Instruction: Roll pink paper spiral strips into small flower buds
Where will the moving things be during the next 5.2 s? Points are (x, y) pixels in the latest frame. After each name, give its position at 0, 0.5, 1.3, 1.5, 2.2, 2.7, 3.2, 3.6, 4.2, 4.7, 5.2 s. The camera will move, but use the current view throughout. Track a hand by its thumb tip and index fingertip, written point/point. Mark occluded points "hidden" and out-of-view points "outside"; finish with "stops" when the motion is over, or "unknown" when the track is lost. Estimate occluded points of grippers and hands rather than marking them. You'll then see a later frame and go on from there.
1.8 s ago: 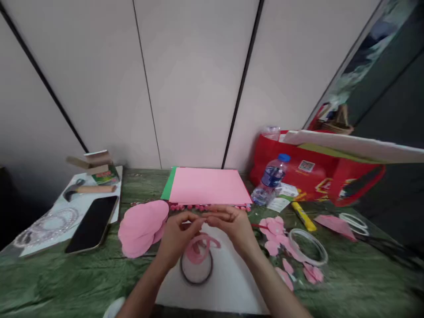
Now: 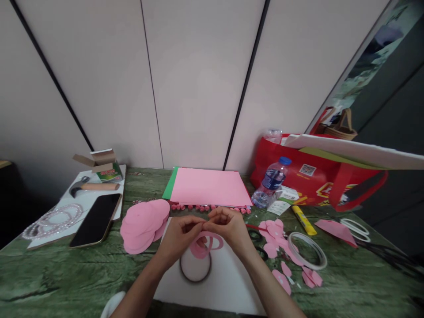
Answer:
pink paper spiral strip: (204, 244) (208, 251) (208, 263) (209, 260) (208, 256) (208, 256) (208, 235) stops
left hand: (207, 225)/(211, 227) (207, 227)/(211, 233) (215, 239)/(221, 247) (211, 232)/(219, 235) (205, 223)/(210, 218) (208, 222)/(204, 207) (202, 216)/(203, 208) (203, 217)/(203, 211) (202, 218)/(204, 214) (206, 219)/(207, 234) (207, 219)/(208, 232)
right hand: (204, 228)/(210, 218) (204, 230)/(209, 219) (207, 253)/(198, 224) (206, 243)/(201, 217) (204, 222)/(205, 221) (209, 218)/(205, 220) (219, 210)/(218, 208) (221, 209)/(220, 204) (219, 211)/(220, 208) (208, 218)/(209, 218) (212, 215)/(211, 211)

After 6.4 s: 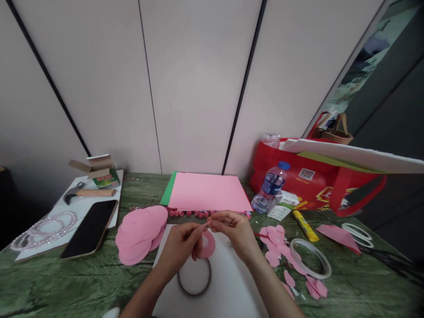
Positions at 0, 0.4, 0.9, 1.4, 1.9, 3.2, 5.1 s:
left hand: (206, 225)/(206, 240) (206, 225)/(206, 241) (206, 226)/(206, 240) (207, 227)/(207, 242) (207, 226)/(206, 241) (207, 226)/(208, 240) (155, 235)/(161, 217)

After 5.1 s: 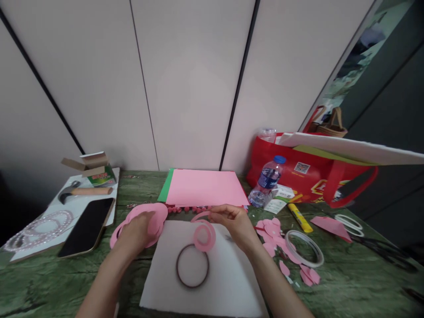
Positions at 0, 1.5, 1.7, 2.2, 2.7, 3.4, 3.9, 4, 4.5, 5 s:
pink paper spiral strip: (204, 235) (207, 242) (218, 254) (212, 244) (209, 223) (204, 240) (202, 244) (209, 249) (209, 248) (211, 240)
pink paper spiral strip: (136, 224) (136, 233) stops
left hand: (152, 232)/(158, 214) (203, 222)/(206, 237) (207, 225)/(211, 240) (201, 222)/(206, 232) (181, 217)/(183, 216) (185, 213)/(190, 209) (203, 223)/(206, 240) (203, 224)/(208, 241) (205, 226)/(210, 242) (202, 226)/(208, 238)
right hand: (212, 215)/(211, 211) (217, 213)/(215, 210) (218, 214)/(219, 210) (217, 215)/(214, 209) (222, 211)/(221, 206) (213, 219)/(214, 215) (208, 220)/(209, 217) (208, 219)/(208, 216) (208, 222)/(209, 218) (210, 220)/(207, 214)

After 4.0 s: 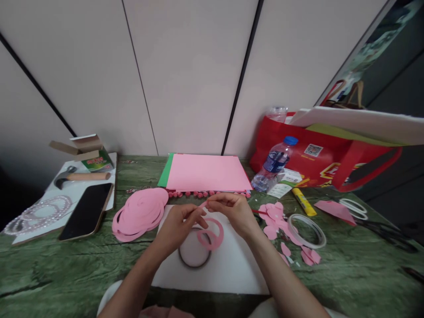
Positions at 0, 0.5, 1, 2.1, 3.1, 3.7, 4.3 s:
pink paper spiral strip: (210, 233) (209, 232) (212, 224) (211, 227) (208, 226) (209, 221) (213, 230)

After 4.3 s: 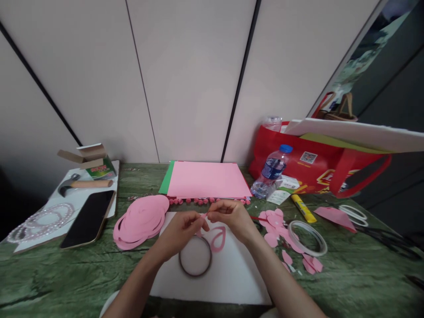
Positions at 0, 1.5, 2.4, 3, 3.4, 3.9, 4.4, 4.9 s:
pink paper spiral strip: (213, 236) (210, 224) (208, 222) (208, 222) (209, 222) (208, 221) (203, 223) (204, 227)
left hand: (207, 219)/(210, 231) (206, 217)/(200, 231) (203, 215)/(199, 229) (201, 216)/(202, 228) (202, 216)/(198, 229) (201, 216)/(203, 228) (205, 218)/(205, 227) (205, 216)/(207, 231)
right hand: (209, 216)/(210, 212) (211, 209)/(212, 206) (211, 209)/(209, 205) (210, 209)/(206, 204) (210, 209)/(210, 205) (210, 209)/(208, 205) (207, 212)/(205, 207) (205, 214)/(206, 211)

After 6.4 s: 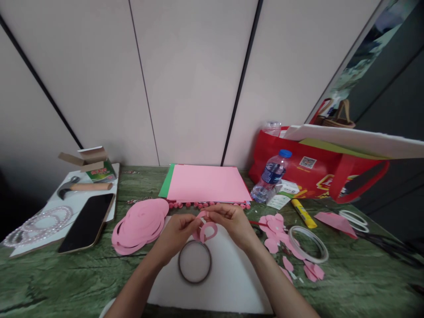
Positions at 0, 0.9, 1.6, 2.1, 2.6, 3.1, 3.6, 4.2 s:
pink paper spiral strip: (206, 229) (207, 233) (207, 237) (207, 234) (208, 238) (207, 234) stops
left hand: (203, 220)/(200, 236) (205, 221)/(204, 237) (206, 223)/(206, 238) (209, 235)/(209, 235) (208, 227)/(208, 242) (208, 225)/(207, 240) stops

